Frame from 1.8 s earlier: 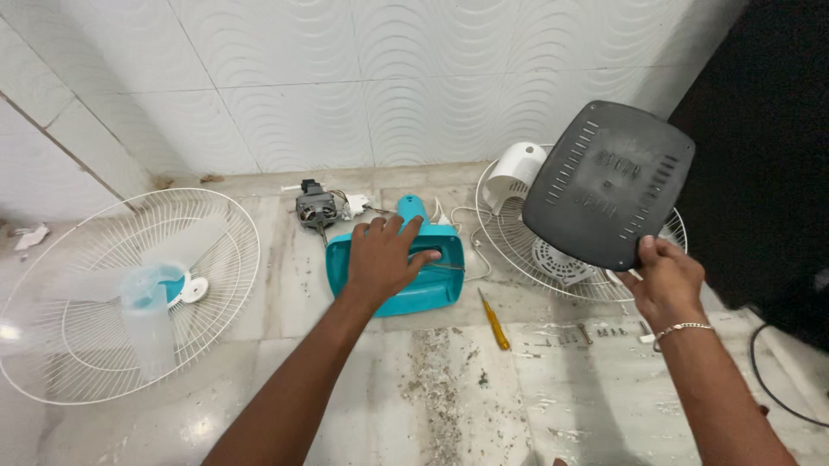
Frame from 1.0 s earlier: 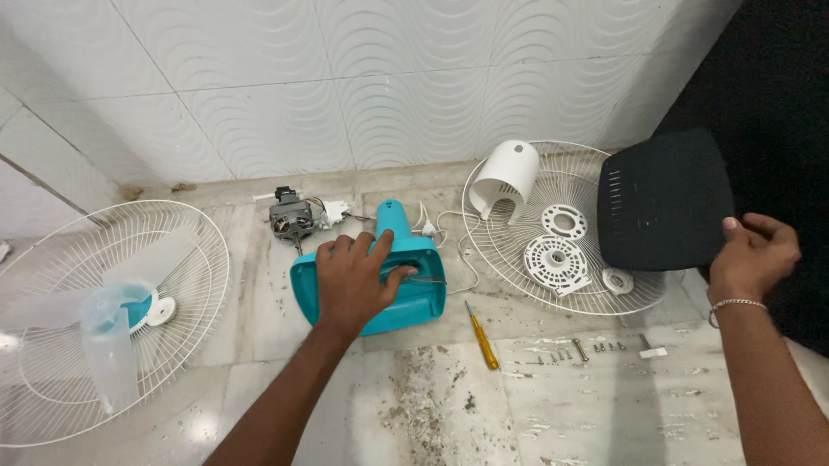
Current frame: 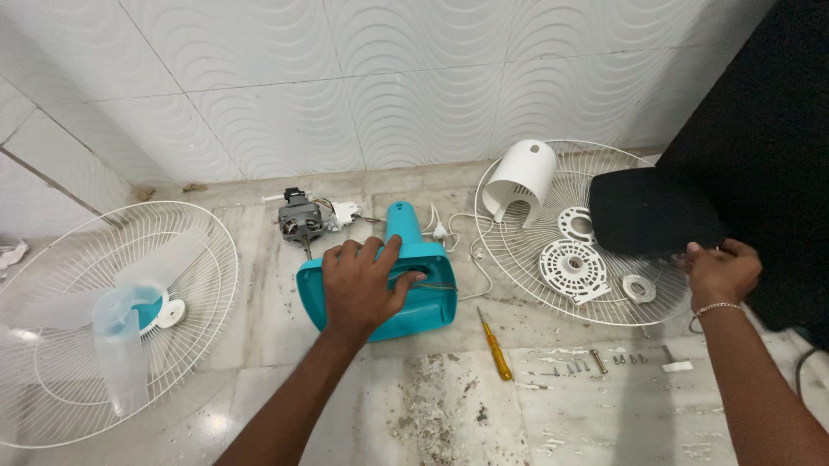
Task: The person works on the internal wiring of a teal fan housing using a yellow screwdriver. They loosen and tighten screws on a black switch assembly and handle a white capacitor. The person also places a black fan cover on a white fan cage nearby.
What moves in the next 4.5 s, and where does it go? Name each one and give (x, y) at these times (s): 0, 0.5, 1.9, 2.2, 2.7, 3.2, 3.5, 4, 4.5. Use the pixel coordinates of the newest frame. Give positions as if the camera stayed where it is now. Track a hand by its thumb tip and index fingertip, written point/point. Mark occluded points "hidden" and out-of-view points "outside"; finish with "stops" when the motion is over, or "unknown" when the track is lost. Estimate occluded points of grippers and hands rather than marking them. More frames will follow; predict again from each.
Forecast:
teal fan housing: (378, 291) (378, 291) (382, 302) (387, 299) (389, 304) (383, 298) (383, 298) (391, 302) (389, 306)
left hand: (421, 272)/(395, 238) (420, 273)/(394, 239) (330, 303)/(340, 261) (324, 307)/(339, 259) (320, 310)/(298, 265) (279, 344)/(259, 307) (291, 338)/(272, 305) (334, 346)/(318, 307) (322, 346)/(309, 307)
right hand: (695, 252)/(728, 245) (716, 258)/(739, 252) (458, 306)/(463, 277) (432, 324)/(454, 266) (462, 319)/(480, 269) (483, 315)/(491, 297) (469, 322)/(479, 292) (443, 340)/(466, 282) (436, 347)/(463, 290)

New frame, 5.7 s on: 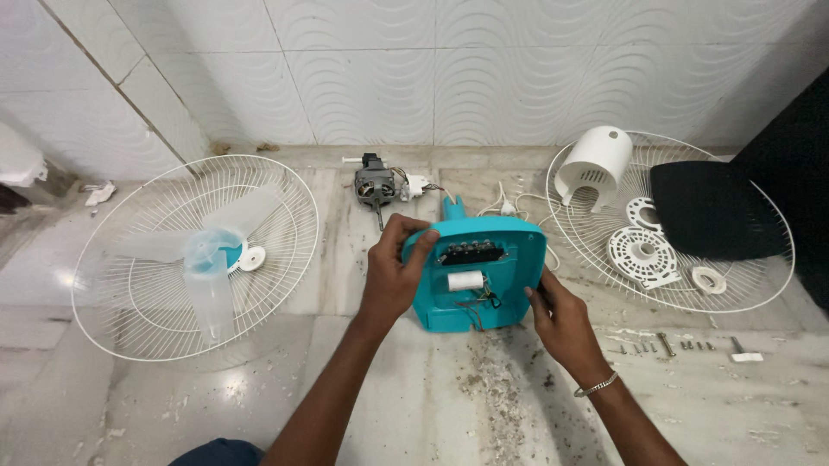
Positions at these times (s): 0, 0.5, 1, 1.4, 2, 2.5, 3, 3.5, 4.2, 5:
teal fan housing: (474, 273) (479, 262) (481, 243) (486, 224) (488, 227) (511, 227) (506, 252) (494, 228) (494, 244) (496, 246)
yellow screwdriver: (580, 329) (580, 329) (580, 329) (580, 329) (580, 329) (580, 329) (580, 329) (571, 326) (593, 245) (487, 286)
left hand: (433, 234)/(426, 231) (433, 212)/(442, 215) (437, 163)/(446, 181) (421, 149)/(438, 164) (393, 248)/(419, 246) (417, 216)/(408, 199) (467, 192)/(463, 188) (425, 193)/(420, 194) (429, 220)/(428, 209) (438, 242)/(430, 218)
right hand: (527, 291)/(531, 261) (532, 283)/(541, 245) (546, 266)/(556, 229) (545, 265)/(555, 240) (540, 272)/(585, 211) (589, 246)/(601, 214) (582, 248)/(594, 218) (567, 317)/(585, 316) (583, 275)/(597, 263) (491, 306)/(490, 284)

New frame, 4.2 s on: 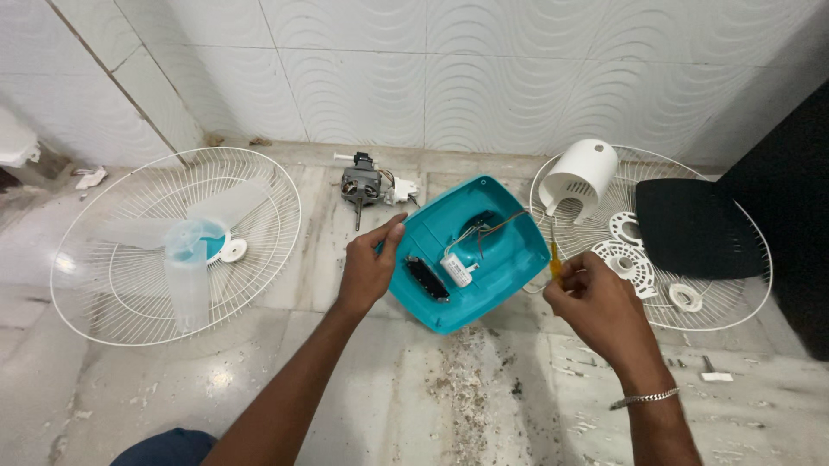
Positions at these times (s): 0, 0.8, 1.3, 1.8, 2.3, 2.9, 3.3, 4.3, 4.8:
yellow screwdriver: (556, 260) (451, 294) (439, 309) (443, 302) (432, 301) (433, 307) (424, 301) (424, 313) (427, 310)
left hand: (401, 225)/(403, 215) (411, 248)/(406, 224) (390, 275)/(393, 250) (399, 287)/(395, 265) (403, 294)/(390, 253) (404, 297)/(390, 253) (403, 297)/(391, 255) stops
right hand: (549, 290)/(565, 279) (456, 315)/(458, 292) (445, 327)/(447, 303) (448, 317)/(450, 294) (435, 306)/(442, 290) (437, 309)/(444, 301) (429, 314)/(436, 297) stops

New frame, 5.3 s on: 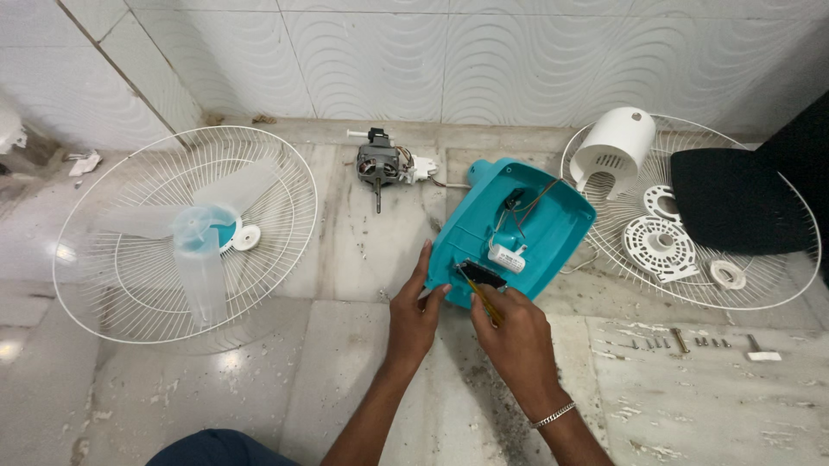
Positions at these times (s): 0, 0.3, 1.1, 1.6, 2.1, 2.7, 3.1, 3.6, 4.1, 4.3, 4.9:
right hand: (474, 302)/(481, 287) (473, 302)/(477, 286) (472, 299)/(477, 291) (473, 298)/(476, 292) (483, 292)/(467, 306) (478, 300)/(484, 287) (479, 296)/(483, 295) (481, 299)/(483, 297) (485, 314)/(481, 286) (487, 292)/(491, 280) (486, 295)/(488, 296)

